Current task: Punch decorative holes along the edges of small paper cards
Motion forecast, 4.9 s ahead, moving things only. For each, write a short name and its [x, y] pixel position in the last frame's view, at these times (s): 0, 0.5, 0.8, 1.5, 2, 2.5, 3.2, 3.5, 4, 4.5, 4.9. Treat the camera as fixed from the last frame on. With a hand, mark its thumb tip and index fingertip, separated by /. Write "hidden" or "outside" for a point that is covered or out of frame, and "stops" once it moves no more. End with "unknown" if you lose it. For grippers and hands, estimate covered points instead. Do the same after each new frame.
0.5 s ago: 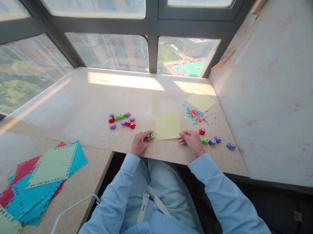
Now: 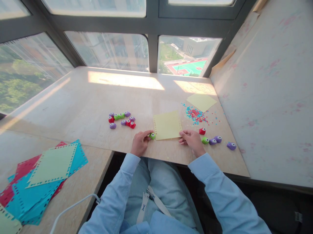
left hand: [148, 138]/[153, 132] [151, 138]/[152, 132] [153, 138]/[153, 132] [153, 137]/[153, 133] [152, 137]/[153, 133] [152, 137]/[153, 133] [153, 136]/[151, 131] [154, 129]/[151, 130] [154, 130]/[150, 133] stops
right hand: [178, 132]/[180, 134] [176, 132]/[178, 134] [179, 130]/[181, 133] [167, 138]/[164, 133] [167, 138]/[165, 133] [168, 138]/[165, 133] [170, 135]/[167, 129] [176, 130]/[173, 127] [181, 127]/[178, 128] stops

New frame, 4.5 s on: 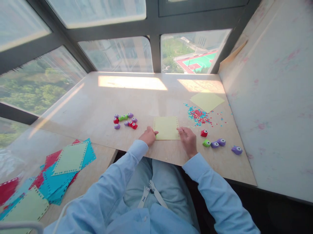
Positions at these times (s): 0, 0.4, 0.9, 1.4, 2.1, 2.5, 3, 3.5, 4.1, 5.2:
green craft punch: [154, 136] [154, 136] [154, 135] [151, 135] [148, 132] [164, 138] [182, 140] [185, 137] stops
left hand: [156, 132]/[153, 132] [155, 133]/[152, 131] [154, 130]/[151, 130] [151, 129]/[150, 131] [149, 133]/[148, 131] [166, 141]/[163, 138] [176, 147]/[180, 142] [178, 140]/[176, 133] stops
right hand: [180, 129]/[177, 130] [180, 130]/[177, 131] [177, 132]/[174, 133] [177, 132]/[174, 134] [185, 129]/[181, 130] [177, 142]/[173, 139] [180, 143]/[182, 138] [188, 139]/[183, 135] stops

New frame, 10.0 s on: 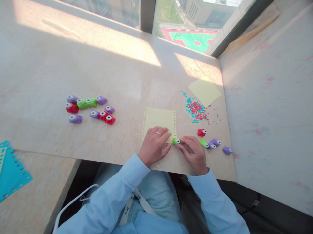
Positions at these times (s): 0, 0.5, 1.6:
left hand: [171, 143]/[171, 136] [170, 143]/[171, 137] [165, 135]/[167, 133]

